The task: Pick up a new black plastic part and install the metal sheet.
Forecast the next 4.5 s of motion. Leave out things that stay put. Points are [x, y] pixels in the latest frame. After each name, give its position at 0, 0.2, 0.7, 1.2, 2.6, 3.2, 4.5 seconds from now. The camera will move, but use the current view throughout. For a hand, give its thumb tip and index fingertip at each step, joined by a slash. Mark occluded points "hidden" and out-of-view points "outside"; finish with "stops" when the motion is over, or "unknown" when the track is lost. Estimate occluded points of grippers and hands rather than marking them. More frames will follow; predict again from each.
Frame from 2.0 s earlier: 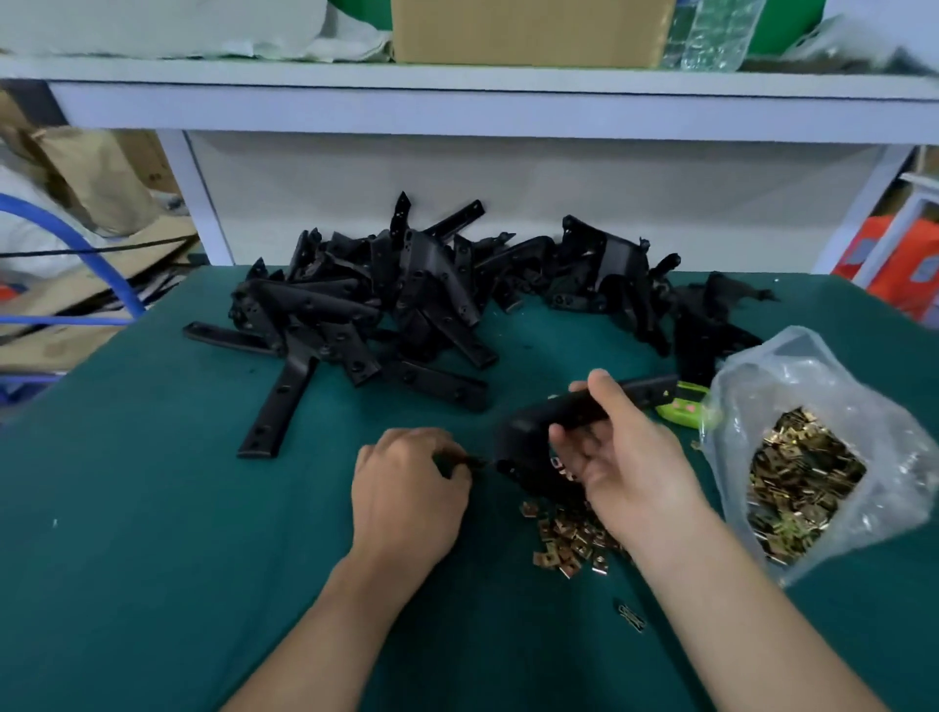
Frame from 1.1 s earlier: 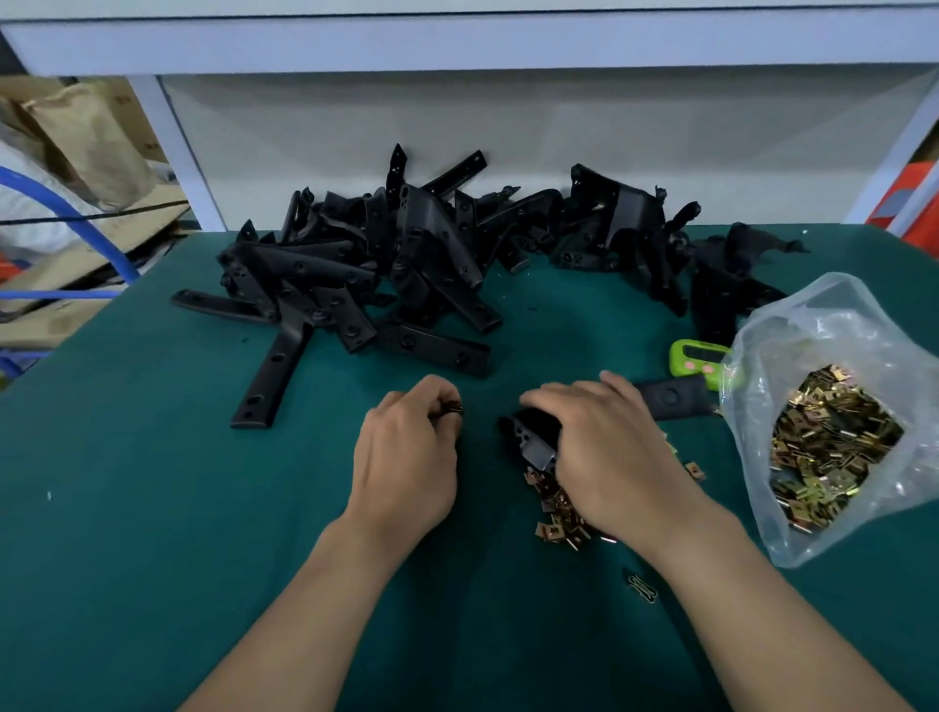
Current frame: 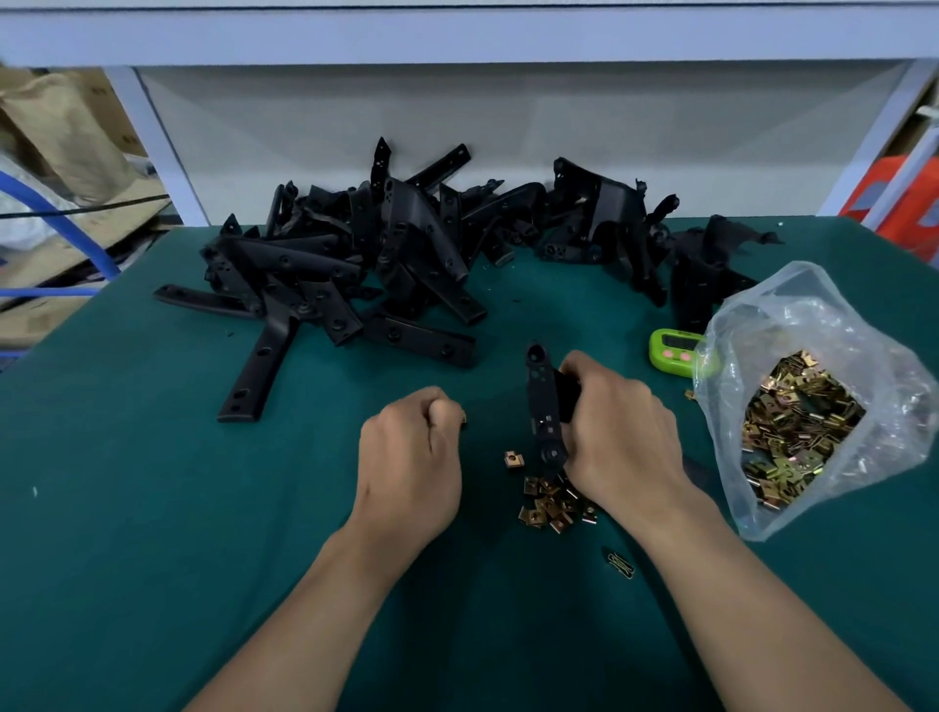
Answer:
black angled plastic bracket: [553, 399] [558, 394] [553, 394] [556, 398] [553, 401] [551, 402] [527, 419]
left hand: [437, 409]/[436, 445] [472, 411]/[476, 433] [466, 427]/[486, 392] [523, 460]/[524, 439] [506, 430]/[514, 422] [503, 437]/[499, 465] [495, 427]/[501, 412]
right hand: [572, 427]/[572, 400] [579, 424]/[569, 398] [555, 420]/[550, 401] [572, 427]/[562, 407] [565, 430]/[559, 415] [570, 431]/[559, 415] [558, 427]/[549, 413]

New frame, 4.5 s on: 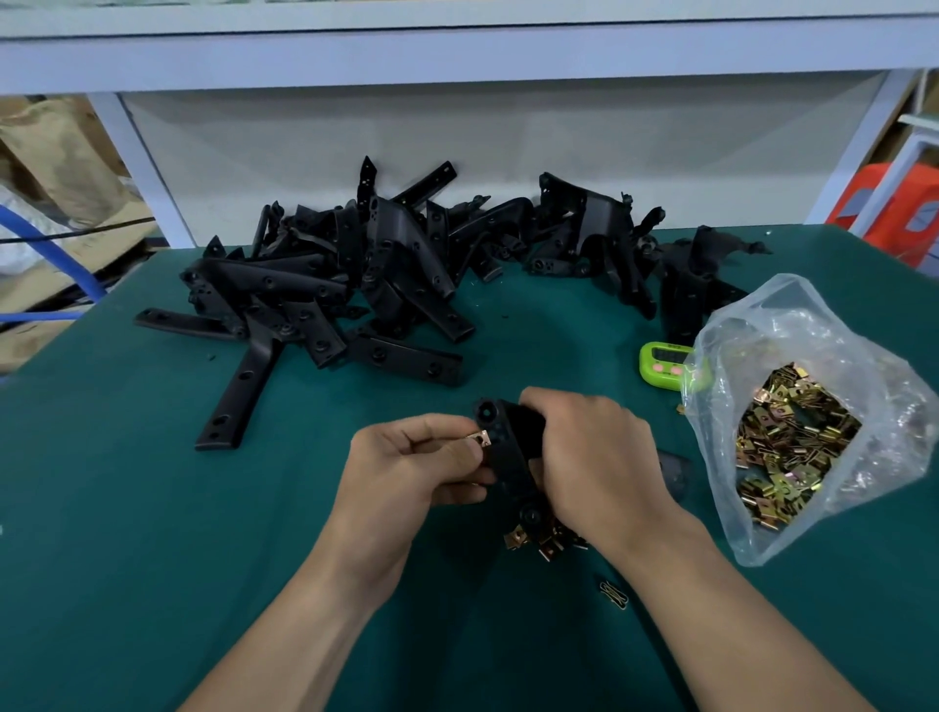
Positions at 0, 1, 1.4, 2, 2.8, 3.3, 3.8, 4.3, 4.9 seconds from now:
black angled plastic bracket: [515, 440] [521, 438] [556, 414] [536, 420] [537, 406] [538, 403] [538, 403] [538, 405] [550, 405]
small brass metal clip: [481, 437] [497, 428] [537, 393] [509, 403] [516, 381] [516, 383] [518, 381] [517, 383] [536, 374]
left hand: [480, 451]/[486, 436] [483, 418]/[485, 398] [510, 525]/[529, 491] [490, 494]/[500, 492] [545, 508]/[544, 517] [487, 460]/[496, 480] [520, 492]/[512, 505] [454, 421]/[441, 485] [482, 441]/[484, 464]
right hand: [548, 448]/[537, 434] [547, 435]/[536, 427] [571, 430]/[553, 347] [541, 442]/[528, 380] [540, 423]/[541, 381] [542, 426]/[542, 380] [539, 426]/[543, 376] [540, 427]/[539, 381] [534, 424]/[544, 400]

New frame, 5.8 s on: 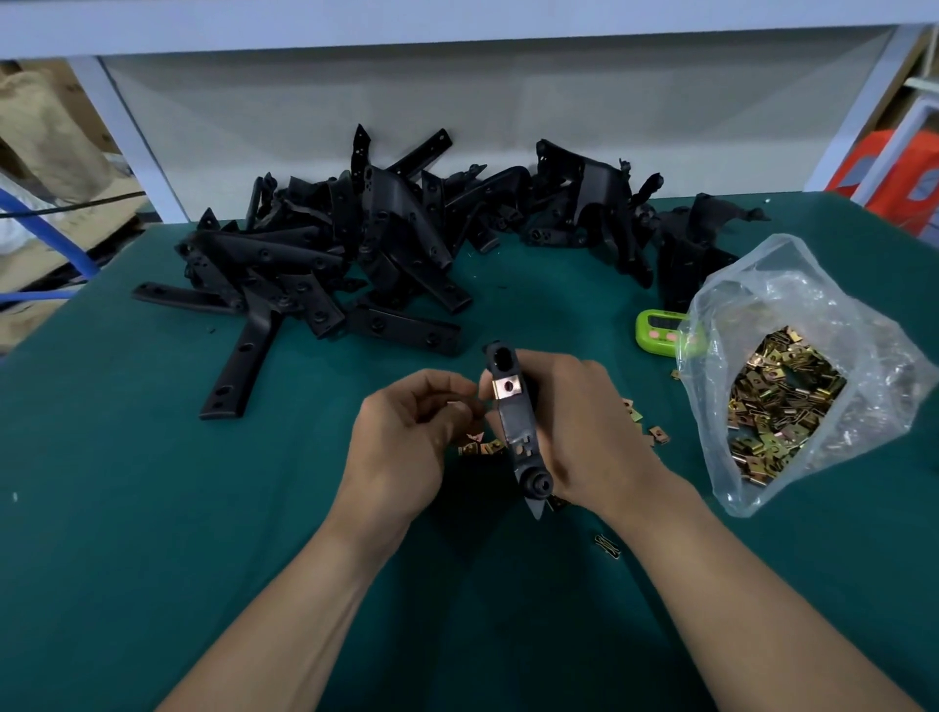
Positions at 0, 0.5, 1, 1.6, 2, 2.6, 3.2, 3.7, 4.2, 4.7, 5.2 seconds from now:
black angled plastic bracket: [518, 418] [495, 440] [485, 443] [506, 408] [522, 393] [534, 386] [527, 395] [535, 390] [521, 391] [523, 385] [522, 379]
small brass metal clip: [506, 386] [481, 428] [470, 430] [490, 410] [503, 387] [516, 371] [509, 382] [517, 368] [502, 376] [510, 360] [456, 344]
small brass metal clip: hidden hidden hidden [438, 409] [461, 401] [504, 423] [513, 437] [507, 420] [505, 417] [503, 413] hidden
left hand: [457, 416]/[472, 398] [469, 418]/[485, 405] [465, 425]/[476, 398] [407, 389]/[399, 361] [462, 418]/[450, 372] [493, 413]/[505, 421] [504, 427]/[508, 431] [500, 410]/[510, 411] [510, 413]/[504, 384] [522, 424]/[502, 474] [478, 369]/[488, 365]
right hand: [498, 404]/[498, 409] [496, 430]/[516, 429] [493, 435]/[521, 433] [522, 423]/[528, 415] [538, 404]/[539, 394] [538, 395]/[542, 376] [548, 401]/[539, 391] [538, 402]/[544, 392] [548, 398]/[543, 387] [536, 400]/[543, 388] [521, 437]/[506, 393]

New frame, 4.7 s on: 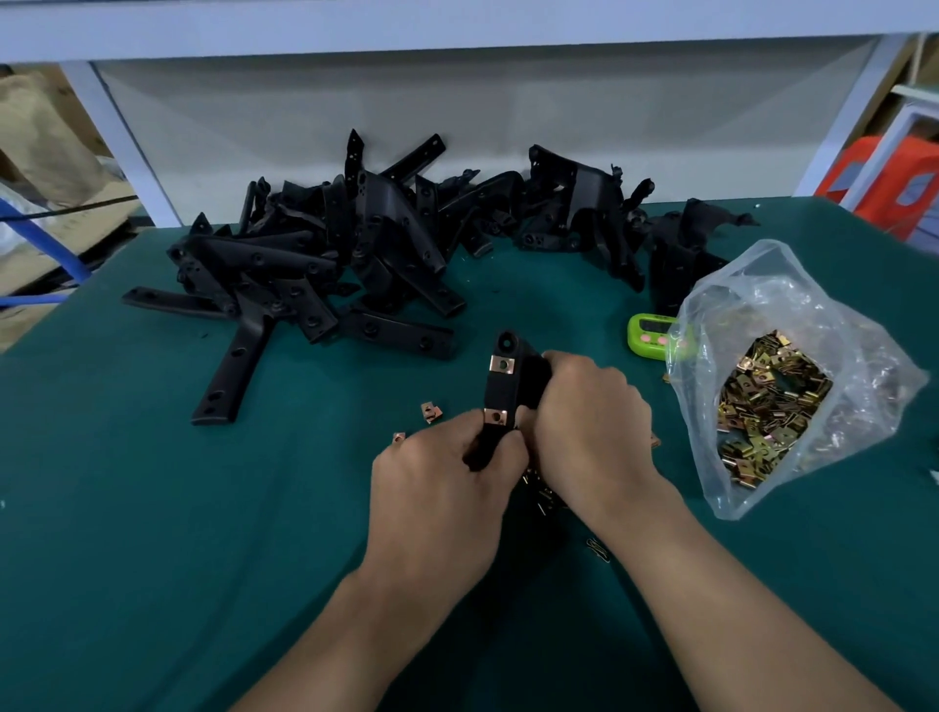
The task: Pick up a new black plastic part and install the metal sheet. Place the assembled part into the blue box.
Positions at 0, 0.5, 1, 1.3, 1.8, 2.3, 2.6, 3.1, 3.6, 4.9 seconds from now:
black angled plastic bracket: [515, 389] [513, 383] outside outside hidden hidden hidden hidden hidden hidden
black angled plastic bracket: [395, 214] [395, 214] [395, 214] [395, 214] [395, 214] [395, 214] [395, 214] [398, 210] [433, 222] [543, 375]
small brass metal clip: [502, 364] [447, 349] outside outside hidden hidden hidden hidden hidden hidden
left hand: [513, 427]/[492, 478] [469, 373]/[479, 369] outside outside outside [831, 244]/[885, 246] [430, 356]/[442, 342] [418, 415]/[450, 405] [424, 413]/[420, 399] [514, 452]/[527, 442]
right hand: [528, 403]/[535, 392] [512, 441]/[497, 397] outside outside outside [835, 258]/[792, 256] [568, 277]/[545, 265] [409, 287]/[427, 266] [456, 274]/[471, 255] [560, 399]/[567, 405]

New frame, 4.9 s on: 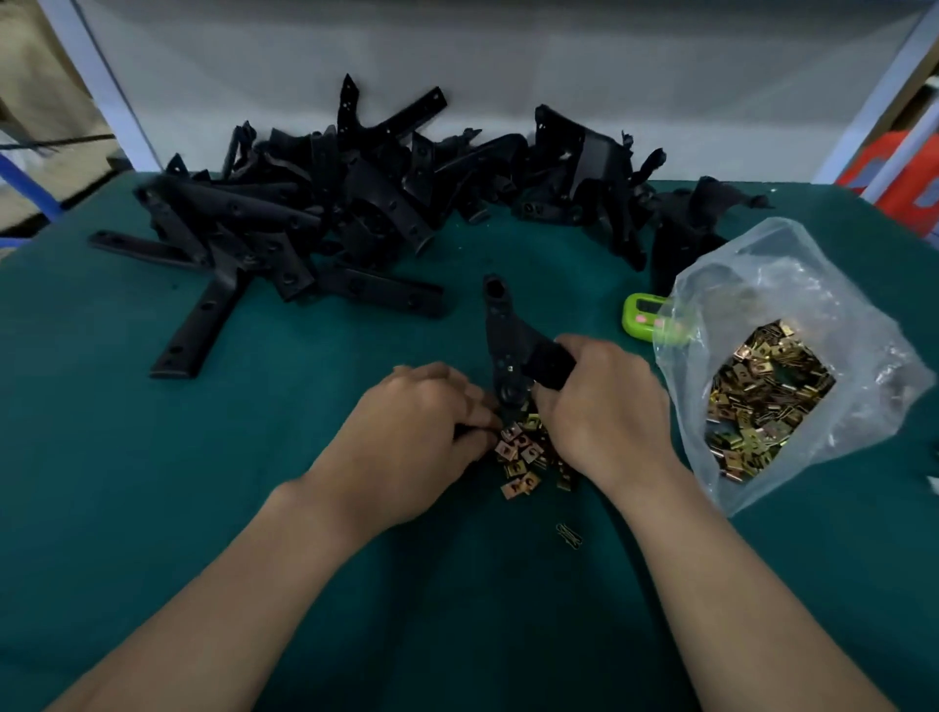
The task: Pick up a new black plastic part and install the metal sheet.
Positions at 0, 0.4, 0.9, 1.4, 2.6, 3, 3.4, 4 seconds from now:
black angled plastic bracket: [528, 349] [532, 342] [515, 357] [501, 353] [484, 352] [468, 359] [477, 358] [465, 348]
small brass metal clip: hidden [454, 376] [443, 368] [438, 360] [439, 357] [422, 350] [432, 339] hidden
left hand: [491, 429]/[506, 419] [446, 381]/[449, 377] [431, 364]/[459, 350] [435, 366]/[440, 350] [432, 363]/[432, 357] [416, 359]/[418, 358] [421, 338]/[427, 341] [417, 340]/[431, 353]
right hand: [545, 377]/[552, 383] [535, 370]/[551, 381] [530, 391]/[549, 396] [541, 388]/[552, 396] [570, 390]/[563, 390] [552, 397]/[538, 394] [556, 402]/[539, 387] [488, 379]/[493, 325]

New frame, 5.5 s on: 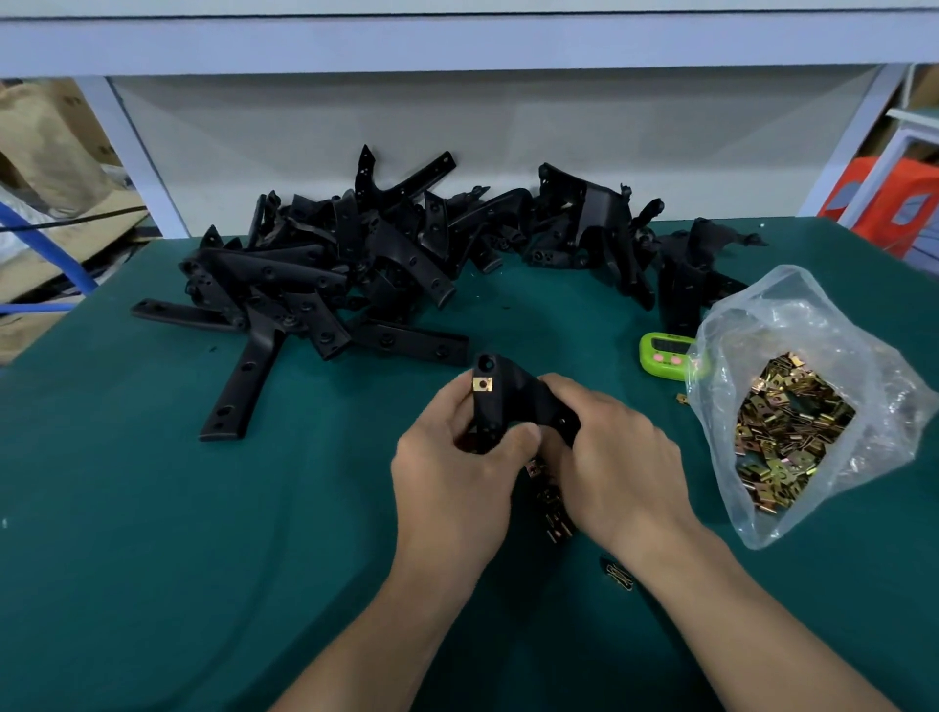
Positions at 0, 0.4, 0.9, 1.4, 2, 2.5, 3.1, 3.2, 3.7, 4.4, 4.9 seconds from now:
black angled plastic bracket: [521, 396] [510, 400] [578, 362] [565, 373] [555, 382] [549, 393] [511, 439] [515, 435] [545, 414] [551, 408] [557, 402]
small brass metal clip: [483, 385] [473, 392] [555, 329] [535, 344] [522, 358] [516, 371] [474, 405] [483, 399] [521, 375] [530, 371] [530, 385]
left hand: [526, 424]/[518, 387] [495, 403]/[482, 445] [514, 460]/[531, 433] [530, 475]/[512, 455] [501, 440]/[505, 438] [484, 447]/[497, 434] [486, 453]/[520, 403] [502, 455]/[529, 417] [462, 405]/[470, 410] [476, 416]/[487, 430] [509, 415]/[521, 420]
right hand: [534, 421]/[537, 388] [525, 431]/[523, 395] [575, 388]/[581, 380] [568, 399]/[574, 380] [561, 408]/[567, 391] [547, 423]/[560, 400] [515, 468]/[544, 472] [509, 457]/[547, 468] [536, 423]/[562, 441] [543, 427]/[562, 435] [564, 422]/[585, 426]

